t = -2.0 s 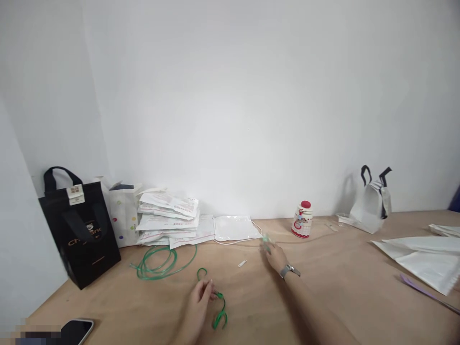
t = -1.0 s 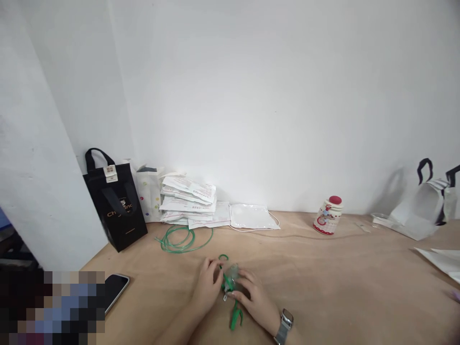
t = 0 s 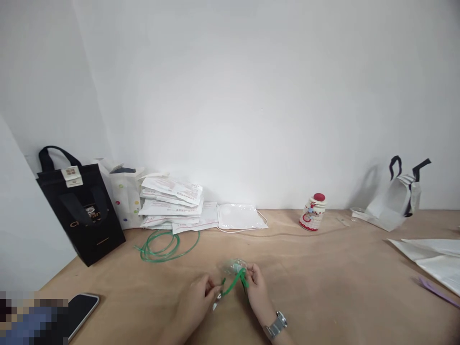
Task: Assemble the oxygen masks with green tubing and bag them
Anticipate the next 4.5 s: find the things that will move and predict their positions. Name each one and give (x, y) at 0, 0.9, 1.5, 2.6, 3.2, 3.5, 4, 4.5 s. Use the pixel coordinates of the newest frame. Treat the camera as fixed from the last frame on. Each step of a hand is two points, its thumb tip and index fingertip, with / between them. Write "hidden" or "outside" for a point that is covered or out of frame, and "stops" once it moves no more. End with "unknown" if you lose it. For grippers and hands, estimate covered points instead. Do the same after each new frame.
clear oxygen mask: (235, 268) (231, 263) (237, 259) (225, 275) (223, 317) (222, 317) (223, 310) (222, 306)
green elastic strap: (236, 280) (258, 283) stops
metal nose clip: (217, 301) (209, 303) (207, 280) (210, 284) (224, 293) (221, 298) (219, 293) (219, 294)
left hand: (215, 281)/(213, 288) (209, 299)/(210, 301) (211, 272)/(205, 282) (214, 281)/(211, 285) (226, 301)/(224, 302) (226, 307)/(224, 302) (226, 306)/(221, 284) (224, 304)/(223, 282)
right hand: (243, 265)/(241, 270) (236, 272)/(233, 267) (244, 272)/(234, 262) (234, 279)/(236, 276) (233, 277)/(232, 284) (225, 287)/(230, 302) stops

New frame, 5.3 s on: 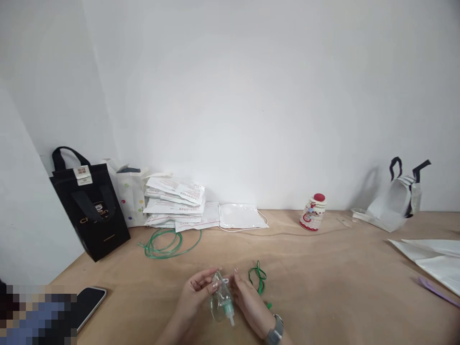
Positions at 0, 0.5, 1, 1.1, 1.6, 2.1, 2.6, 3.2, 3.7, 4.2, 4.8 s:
clear oxygen mask: (222, 297) (225, 289) (226, 289) (227, 291) (226, 290) (227, 296) (228, 300) (227, 304) stops
metal nose clip: (222, 282) (222, 284) (223, 287) (221, 288) (221, 287) (223, 286) (224, 288) (225, 290) stops
left hand: (217, 283)/(217, 269) (217, 283)/(210, 270) (217, 285)/(209, 274) (218, 285)/(210, 275) (216, 284)/(207, 277) (219, 287)/(216, 277) (223, 291)/(219, 291) (226, 297)/(217, 301) stops
right hand: (234, 271)/(225, 280) (227, 289)/(227, 279) (223, 294)/(228, 279) (226, 288)/(229, 281) (227, 290)/(227, 277) (230, 281)/(230, 285) (230, 278)/(232, 288) (229, 283)/(231, 291) (230, 281)/(233, 291) (229, 282)/(232, 295) (229, 282)/(230, 294)

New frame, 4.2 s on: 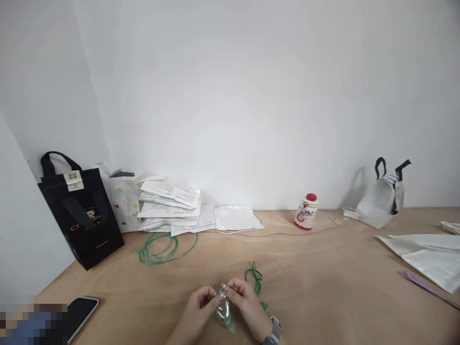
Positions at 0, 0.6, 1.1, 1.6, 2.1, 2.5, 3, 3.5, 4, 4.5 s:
clear oxygen mask: (224, 307) (224, 306) (224, 307) (226, 305) (224, 312) (227, 296) (225, 299) (224, 301) (224, 300) (220, 310)
metal nose clip: (222, 295) (222, 293) (221, 293) (223, 291) (220, 298) (227, 285) (222, 288) (221, 290) stops
left hand: (222, 295)/(216, 305) (223, 296)/(214, 306) (224, 298)/(212, 307) (221, 293)/(215, 306) (221, 295)/(213, 308) (214, 284)/(218, 293) (217, 285)/(212, 300) (218, 287)/(217, 301) (217, 286)/(216, 300) (217, 288)/(215, 298)
right hand: (224, 284)/(228, 296) (224, 283)/(226, 296) (224, 282)/(227, 296) (226, 281)/(230, 294) (222, 287)/(226, 299) (232, 278)/(233, 286) (228, 279)/(231, 290) (225, 280)/(233, 292) (226, 280)/(232, 292) (226, 286)/(229, 295)

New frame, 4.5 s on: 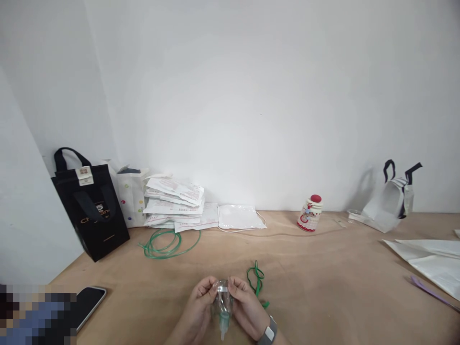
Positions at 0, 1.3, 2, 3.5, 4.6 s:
clear oxygen mask: (223, 305) (226, 304) (224, 303) (217, 296) (241, 287)
green elastic strap: (256, 281) (256, 281) (256, 281) (256, 287) (255, 263)
left hand: (220, 284)/(218, 293) (221, 285)/(219, 291) (217, 279)/(220, 285) (214, 281)/(215, 279) (235, 294)/(241, 280)
right hand: (229, 282)/(231, 291) (229, 279)/(229, 286) (230, 278)/(226, 284) (261, 312)/(262, 298) (257, 254)/(254, 248)

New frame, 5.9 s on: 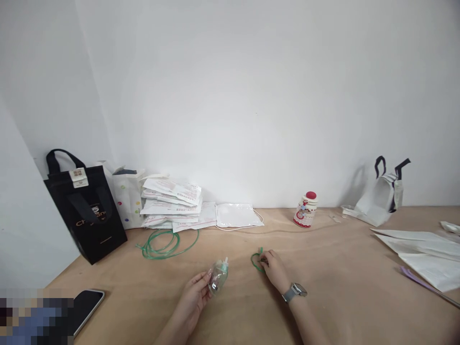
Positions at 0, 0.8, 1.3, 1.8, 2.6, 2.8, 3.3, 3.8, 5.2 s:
clear oxygen mask: (219, 276) (218, 272) (221, 270) (223, 272) (221, 274) (221, 274) (220, 274) (219, 286) (230, 293)
green elastic strap: (257, 260) (258, 252) (239, 276) (238, 277) (238, 277) (238, 278) (245, 271) (245, 273) (236, 267)
left hand: (212, 272)/(214, 273) (212, 272)/(212, 269) (217, 276)/(217, 270) (219, 280)/(222, 275) (217, 281)/(221, 277) (216, 283)/(221, 279) (215, 285)/(224, 281) (213, 282)/(218, 291) (231, 305)/(234, 274)
right hand: (265, 264)/(258, 261) (264, 249)/(264, 249) (229, 273)/(228, 269) (231, 278)/(229, 279) (231, 280)/(227, 282) (232, 283)/(226, 282) (231, 283)/(226, 286) (222, 287)/(219, 282) (243, 271)/(242, 263)

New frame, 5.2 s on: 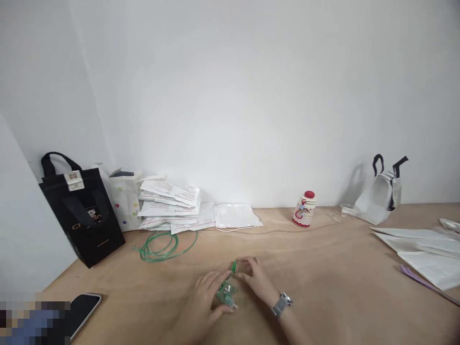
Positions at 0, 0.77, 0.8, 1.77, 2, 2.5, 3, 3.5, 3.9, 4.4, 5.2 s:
clear oxygen mask: (227, 294) (191, 263) (191, 263) (203, 278) (205, 276) (212, 287) (213, 290) (214, 294) (216, 292) (221, 302) (221, 309)
green elastic strap: (234, 268) (224, 273) (225, 275) (239, 312) (237, 313) (234, 322) (236, 330) (241, 333) (235, 328) (227, 318) (226, 318)
metal nose clip: hidden (195, 270) (195, 270) (209, 286) (205, 279) (213, 295) (215, 300) (215, 307) (218, 300) hidden hidden
left hand: (229, 307)/(231, 275) (183, 257)/(186, 253) (183, 257)/(185, 252) (201, 265)/(205, 264) (200, 263)/(208, 262) (208, 267)/(217, 269) (211, 271)/(214, 272) (212, 273)/(214, 279) (213, 277)/(207, 266) (219, 286)/(220, 294) (221, 296)/(228, 296)
right hand: (241, 272)/(240, 263) (266, 247)/(267, 245) (268, 246)/(269, 244) (238, 261)/(233, 268) (229, 267)/(227, 278) (222, 284)/(222, 295) (226, 285)/(219, 294) (227, 288)/(221, 296) (220, 285)/(213, 289) (219, 287)/(220, 293) (219, 278)/(222, 293)

